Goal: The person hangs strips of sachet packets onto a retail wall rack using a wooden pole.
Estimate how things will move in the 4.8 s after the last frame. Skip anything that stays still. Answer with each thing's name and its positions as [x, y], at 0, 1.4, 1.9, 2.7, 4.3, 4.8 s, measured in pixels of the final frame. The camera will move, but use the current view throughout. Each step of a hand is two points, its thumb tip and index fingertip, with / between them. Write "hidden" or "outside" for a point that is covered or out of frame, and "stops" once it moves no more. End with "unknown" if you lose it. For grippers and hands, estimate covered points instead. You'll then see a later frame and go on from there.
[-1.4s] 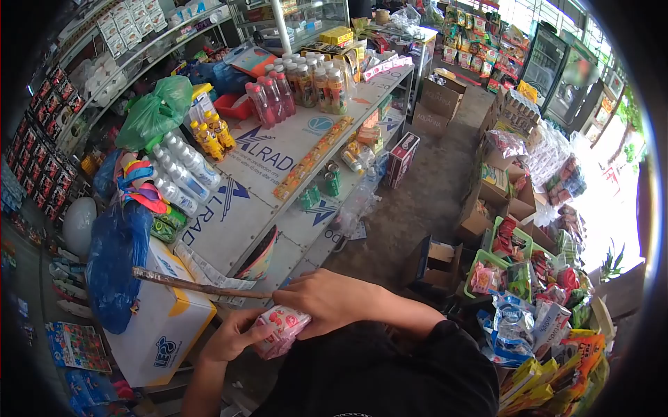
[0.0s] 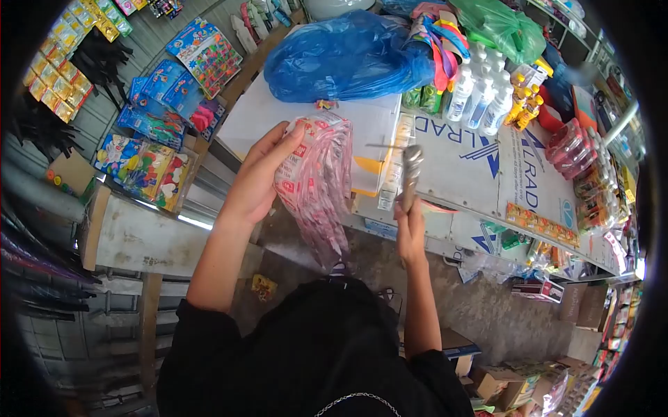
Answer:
wooden pole: [407, 196] [272, 165] [152, 93] [161, 38] outside outside
bunch of pink sachet strips: [316, 188] [220, 142] [136, 87] [157, 22] outside outside
left hand: [298, 127]/[311, 129] [247, 135]/[219, 80] [104, 56]/[105, 42] [145, 15]/[159, 7] outside outside
right hand: [399, 205]/[402, 199] [281, 201]/[297, 176] [204, 174]/[217, 164] [165, 56]/[176, 52] outside outside

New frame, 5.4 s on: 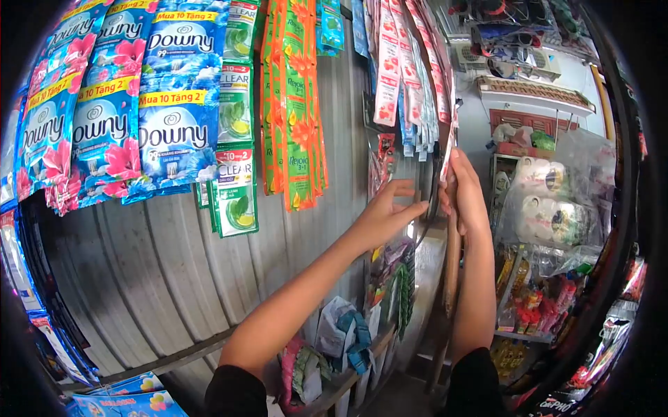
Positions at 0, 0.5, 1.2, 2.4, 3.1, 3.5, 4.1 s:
wooden pole: [453, 188] [429, 157] [420, 126] [447, 151] [411, 99] [422, 127] [453, 155]
bunch of pink sachet strips: [415, 68] [384, 11] outside [379, 4] outside outside outside
left hand: [424, 206]/[411, 183] [421, 229]/[412, 203] [390, 242]/[383, 211] [412, 259]/[408, 229] [407, 265]/[403, 232] [404, 267]/[403, 235] [427, 277]/[425, 243]
right hand: [456, 151]/[441, 151] [415, 66]/[406, 84] [395, 31]/[389, 45] [439, 90]/[426, 105] [381, 3]/[374, 16] [407, 43]/[396, 57] [450, 80]/[435, 94]

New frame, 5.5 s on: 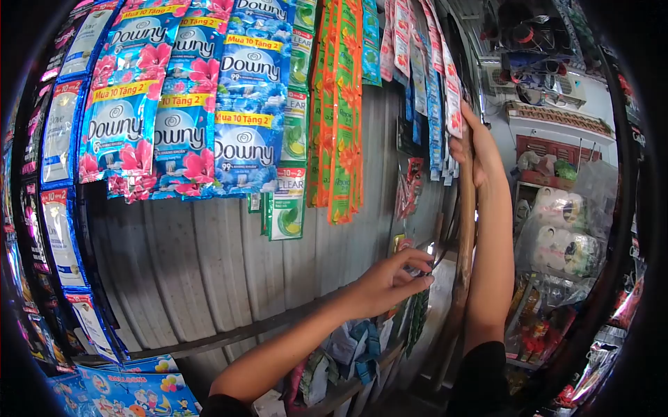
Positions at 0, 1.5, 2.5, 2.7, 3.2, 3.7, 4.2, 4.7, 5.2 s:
wooden pole: [467, 182] [445, 145] [453, 171] [457, 180] [449, 212] [438, 216] [428, 205] [419, 227] [407, 250]
bunch of pink sachet strips: [423, 47] [416, 18] [415, 61] [427, 75] [431, 111] [414, 98] [410, 102] [405, 138] [386, 151]
left hand: [427, 282]/[429, 258] [430, 280]/[437, 259] [445, 306]/[453, 273] [447, 306]/[454, 275] [449, 307]/[456, 279] [454, 302]/[459, 274] [443, 300]/[448, 274] [438, 299]/[444, 277] [423, 301]/[428, 280]
right hand: [463, 104]/[453, 121] [421, 39]/[413, 46] [446, 95]/[437, 105] [454, 118]/[444, 131] [458, 189]/[440, 192] [439, 155]/[424, 153] [431, 167]/[419, 162] [423, 233]/[415, 221] [407, 258]/[404, 245]

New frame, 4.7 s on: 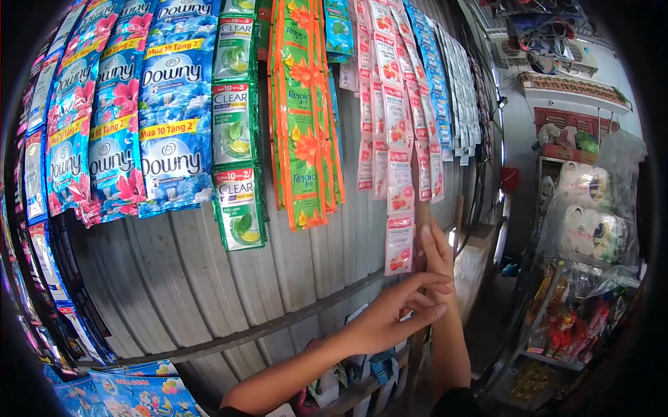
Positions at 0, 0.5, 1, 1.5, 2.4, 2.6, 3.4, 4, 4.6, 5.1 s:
wooden pole: [423, 219] [411, 246] [409, 253] [444, 189] [449, 148] [449, 181] [423, 203] [432, 194] [406, 273] [330, 332]
bunch of pink sachet strips: [397, 115] [377, 133] [404, 106] [415, 87] [391, 81] [397, 109] [402, 138] [406, 127] [388, 155] hidden
left hand: [440, 312]/[450, 283] [422, 313]/[431, 285] [410, 292]/[418, 267] [375, 130]/[352, 103] [338, 55]/[325, 49] [343, 58]/[331, 53] [346, 62]/[324, 58] [360, 71]/[346, 78] [372, 146]/[368, 145] [349, 313]/[354, 313]
right hand: [427, 227]/[420, 211] [410, 257]/[408, 240] [414, 208]/[405, 199] [448, 155]/[436, 162] [461, 156]/[441, 151] [458, 193]/[441, 185] [429, 273]/[421, 260] [437, 242]/[434, 226] [399, 293]/[400, 285] [378, 339]/[379, 336]

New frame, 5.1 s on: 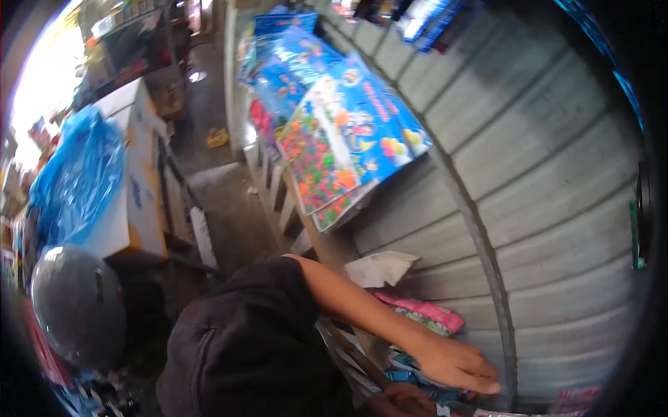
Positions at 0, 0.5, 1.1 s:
wooden pole: [475, 360] [403, 217] [220, 13]
left hand: [496, 388]/[486, 385] [340, 209]/[340, 196] [193, 34]/[191, 36]
right hand: [428, 386]/[431, 387] [333, 171]/[337, 176] [204, 81]/[208, 86]

